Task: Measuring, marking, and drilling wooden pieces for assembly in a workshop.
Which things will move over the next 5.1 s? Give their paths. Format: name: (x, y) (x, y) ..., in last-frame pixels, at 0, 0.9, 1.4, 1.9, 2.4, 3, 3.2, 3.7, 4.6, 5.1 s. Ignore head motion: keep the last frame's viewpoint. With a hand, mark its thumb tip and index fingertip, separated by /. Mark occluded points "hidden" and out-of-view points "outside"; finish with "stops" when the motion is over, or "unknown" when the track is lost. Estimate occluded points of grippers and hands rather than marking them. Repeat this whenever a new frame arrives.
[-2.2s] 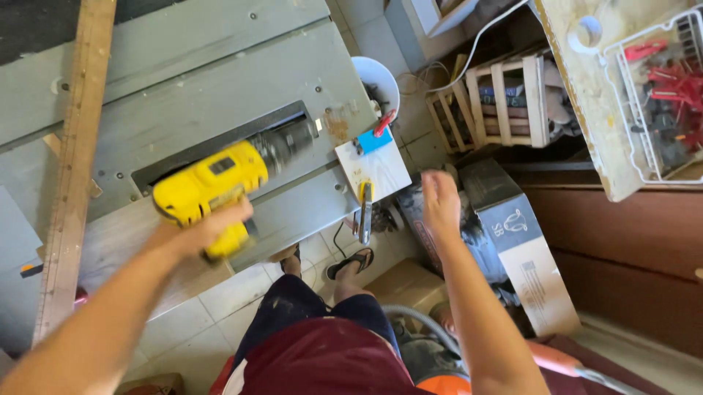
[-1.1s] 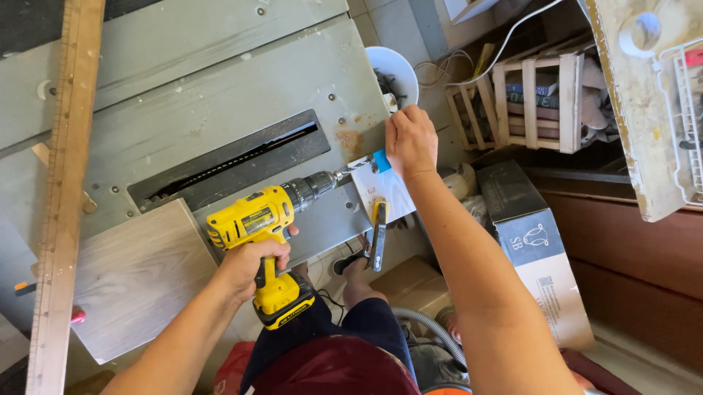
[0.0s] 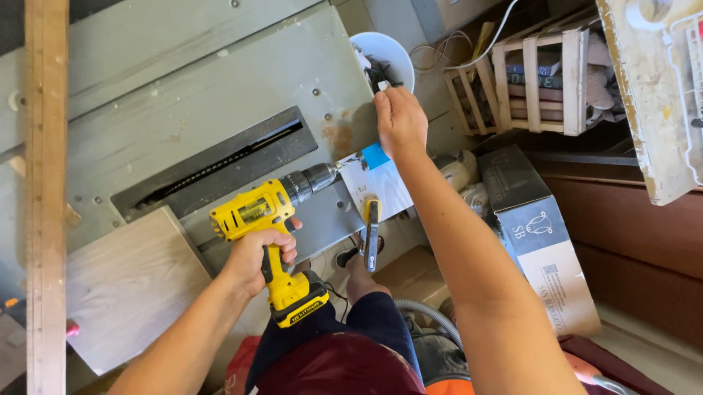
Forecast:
yellow cordless drill: (261, 217) (273, 216) (274, 215) (276, 215) (277, 213) (278, 213) (278, 212) (280, 212) (282, 210) (262, 222)
left hand: (291, 240)/(290, 235) (301, 239)/(308, 226) (302, 236)/(310, 224) (303, 236)/(309, 224) (305, 234)/(307, 227) (306, 235)/(313, 224) (307, 234)/(312, 223) (306, 232)/(312, 223) (308, 231)/(314, 222) (289, 242)/(295, 232)

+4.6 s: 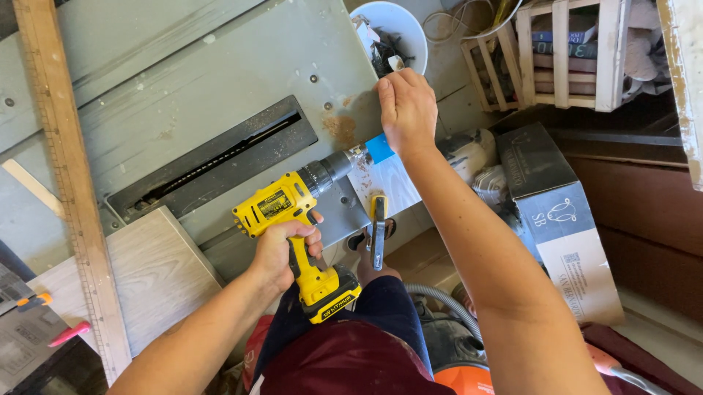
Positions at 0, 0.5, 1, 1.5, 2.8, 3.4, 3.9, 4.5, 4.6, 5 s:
yellow cordless drill: (282, 208) (262, 220) (240, 236) (240, 236) (282, 208) (285, 205) (230, 244) (117, 262) (136, 213) (199, 112)
left hand: (310, 230)/(316, 220) (291, 241)/(297, 230) (267, 258)/(283, 241) (269, 258)/(278, 246) (309, 228)/(315, 219) (309, 226)/(316, 218) (258, 268)/(272, 252) (172, 289)/(184, 250) (174, 256)/(166, 233) (193, 145)/(184, 87)
right hand: (386, 81)/(377, 92) (391, 78)/(387, 96) (389, 78)/(386, 95) (390, 77)/(389, 96) (383, 82)/(380, 94) (384, 80)/(387, 92) (387, 77)/(391, 94) (480, 160)/(466, 162) (469, 225)/(460, 232) (420, 285)/(418, 287)

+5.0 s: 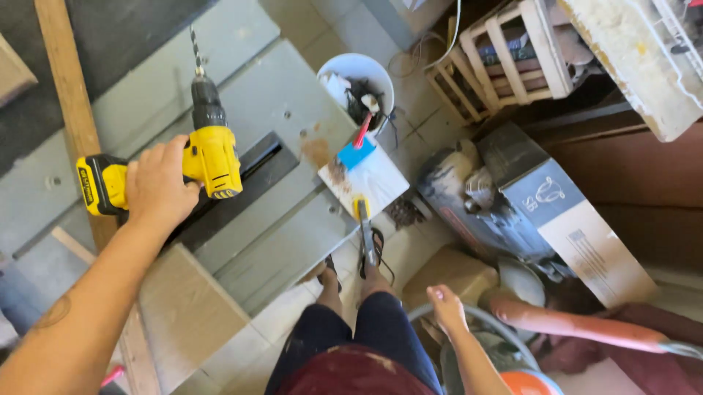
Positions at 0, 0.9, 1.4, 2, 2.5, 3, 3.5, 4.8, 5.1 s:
yellow cordless drill: (198, 159) (198, 137) (200, 137) (196, 140) (212, 126) stops
red C-clamp: (362, 129) (362, 129) (362, 129) (362, 129) (363, 122) (374, 123) (366, 124) (393, 107) (387, 110)
left hand: (196, 184)/(184, 141) (201, 161)/(188, 122) (205, 160)/(188, 122) (200, 160)/(176, 118) (383, 122)/(374, 108) (372, 117)/(371, 117) (367, 120)/(372, 117) (376, 114)/(377, 115) (377, 111)/(379, 112)
right hand: (428, 289)/(428, 293) (400, 260)/(400, 267) (385, 256)/(385, 262) (371, 195)/(369, 195) (344, 157)/(333, 147) (345, 154)/(343, 145) (334, 137)/(327, 143) (360, 145)/(358, 131) (353, 152)/(357, 139)

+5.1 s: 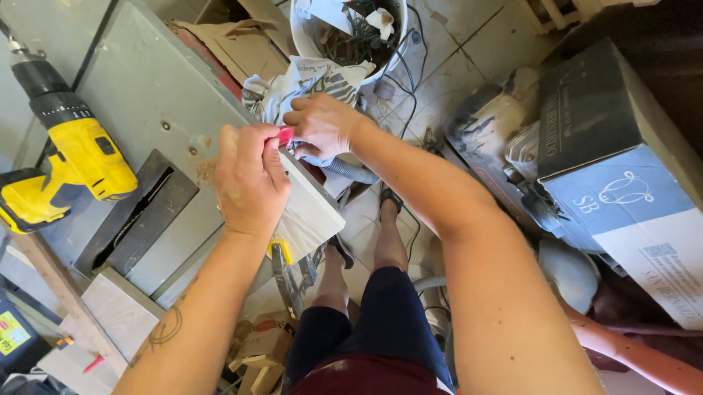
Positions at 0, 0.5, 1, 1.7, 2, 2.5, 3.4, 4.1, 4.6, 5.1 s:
red C-clamp: (283, 136) (285, 135) (282, 134) (283, 134) (278, 132) (278, 135) (224, 94) (192, 67) (266, 41) (342, 15)
blue pocket-hole jig: hidden hidden hidden hidden hidden hidden (254, 166) (227, 155) stops
left hand: (270, 137)/(277, 136) (271, 139)/(277, 136) (267, 138)/(272, 135) (270, 135)/(274, 132) (263, 134)/(267, 130) (259, 135)/(265, 132) (210, 84)/(204, 75) (168, 57)/(159, 50) (264, 28)/(265, 38) (173, 158)/(169, 161)
right hand: (292, 158)/(299, 137) (286, 156)/(304, 143) (294, 156)/(300, 155) (281, 138)/(283, 152) (287, 147)/(276, 146) (307, 139)/(284, 145) (302, 130)/(305, 94) (241, 82)/(239, 37) (287, 77)/(289, 57) (342, 33)/(339, 32)

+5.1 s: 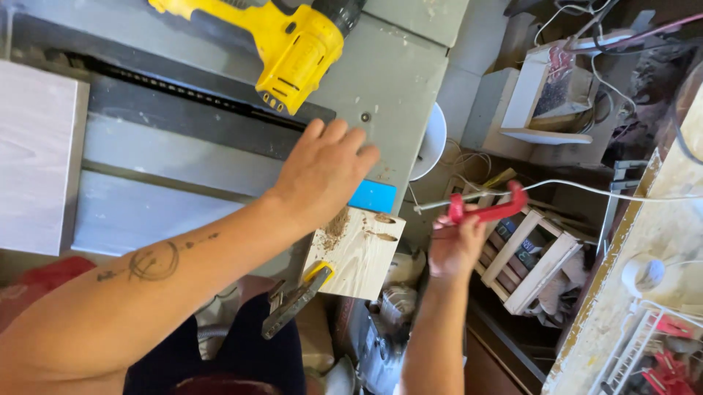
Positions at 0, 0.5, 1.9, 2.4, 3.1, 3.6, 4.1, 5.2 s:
red C-clamp: (487, 210) (384, 104) stops
black and yellow bar clamp: (297, 301) (317, 276) (288, 271) (280, 262) (292, 282) (307, 279) (348, 287) (355, 296)
left hand: (360, 160)/(362, 162) (307, 293)/(296, 286) (287, 299)/(265, 284) (298, 301)/(277, 276) (305, 327)/(282, 307) (329, 338)/(298, 321) (337, 323)/(323, 309) (335, 313)/(331, 313)
right hand: (477, 214)/(470, 206) (370, 128)/(370, 127) (322, 263)/(320, 262) (312, 244)/(310, 242) (311, 258)/(315, 253) (309, 248)/(316, 235) (344, 254)/(354, 247) (382, 275)/(371, 266)

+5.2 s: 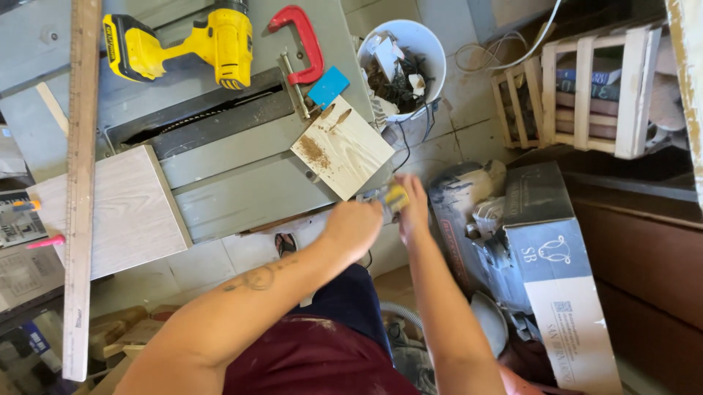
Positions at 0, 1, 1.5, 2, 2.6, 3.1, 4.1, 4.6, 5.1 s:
small pale wooden board: (343, 148) (343, 148) (338, 145) (343, 145) (265, 206) (109, 293) (92, 282) outside outside
black and yellow bar clamp: (384, 200) (159, 239) (141, 173) (171, 152) (169, 121) stops
left hand: (373, 218)/(372, 222) (79, 306)/(90, 292) (117, 252)/(118, 242) (162, 218)/(169, 213) (176, 231)/(191, 227) outside/(12, 384) (76, 339)/(86, 320) outside outside
right hand: (405, 175)/(397, 176) (377, 176)/(411, 142) (346, 162)/(363, 148) (352, 164)/(369, 153) (269, 219)/(273, 202) (71, 317)/(79, 304) (70, 309)/(75, 285) outside outside

